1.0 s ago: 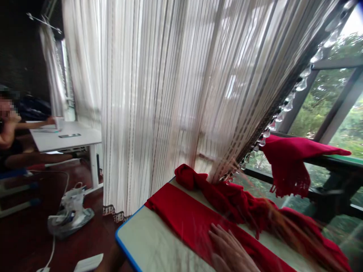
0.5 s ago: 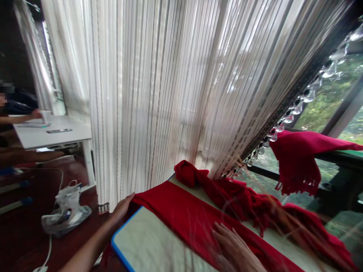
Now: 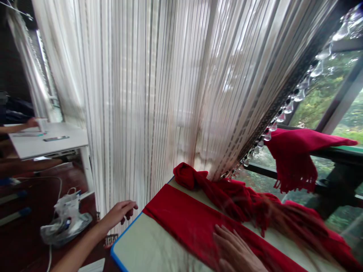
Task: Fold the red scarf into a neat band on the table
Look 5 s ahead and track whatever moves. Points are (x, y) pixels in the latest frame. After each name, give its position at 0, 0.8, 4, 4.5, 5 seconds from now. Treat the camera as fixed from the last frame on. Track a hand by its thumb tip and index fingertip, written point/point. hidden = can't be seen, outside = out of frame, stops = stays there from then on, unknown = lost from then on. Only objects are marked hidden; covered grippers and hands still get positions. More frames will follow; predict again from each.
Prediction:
long red scarf: (209, 228) (215, 230) hidden (215, 229) (217, 228)
left hand: (137, 203)/(138, 209) (143, 208)/(142, 207) unknown
right hand: (219, 263)/(211, 235) (221, 263)/(213, 236) (224, 259)/(216, 231) stops

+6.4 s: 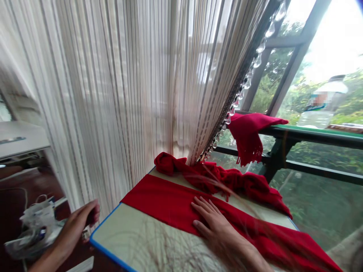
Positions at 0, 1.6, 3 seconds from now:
long red scarf: (193, 209) (193, 207) (205, 211)
left hand: (99, 200)/(98, 212) (200, 194)/(204, 189) (206, 199)/(208, 192)
right hand: (194, 223)/(191, 203) (203, 215)/(199, 215) unknown

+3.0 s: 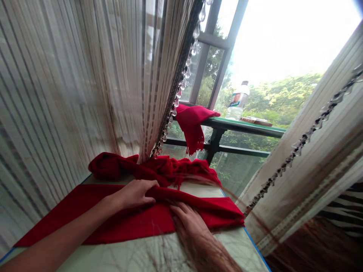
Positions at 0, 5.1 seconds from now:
left hand: (155, 201)/(159, 192) (170, 204)/(169, 202)

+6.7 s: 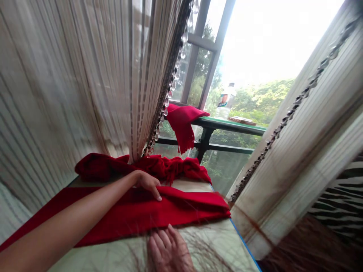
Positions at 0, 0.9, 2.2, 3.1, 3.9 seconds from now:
long red scarf: (149, 210) (146, 211) (141, 204) (140, 206) (135, 206)
left hand: (160, 203)/(158, 204) (163, 197)/(162, 199) (145, 231)/(146, 231) (146, 235)/(144, 239) (135, 180)/(135, 181)
right hand: (168, 234)/(161, 229) (165, 223)/(163, 231) (164, 233)/(159, 231) (169, 229)/(164, 230) (149, 236)/(144, 212)

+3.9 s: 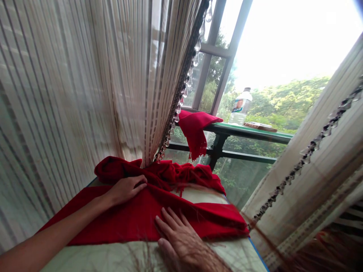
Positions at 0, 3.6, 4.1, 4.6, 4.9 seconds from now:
long red scarf: (146, 212) (147, 228) (143, 220) (142, 221) (139, 219)
right hand: (159, 245)/(154, 219) (227, 213)/(220, 199) (213, 215)/(208, 201) (215, 216)/(212, 202) (217, 210)/(211, 203)

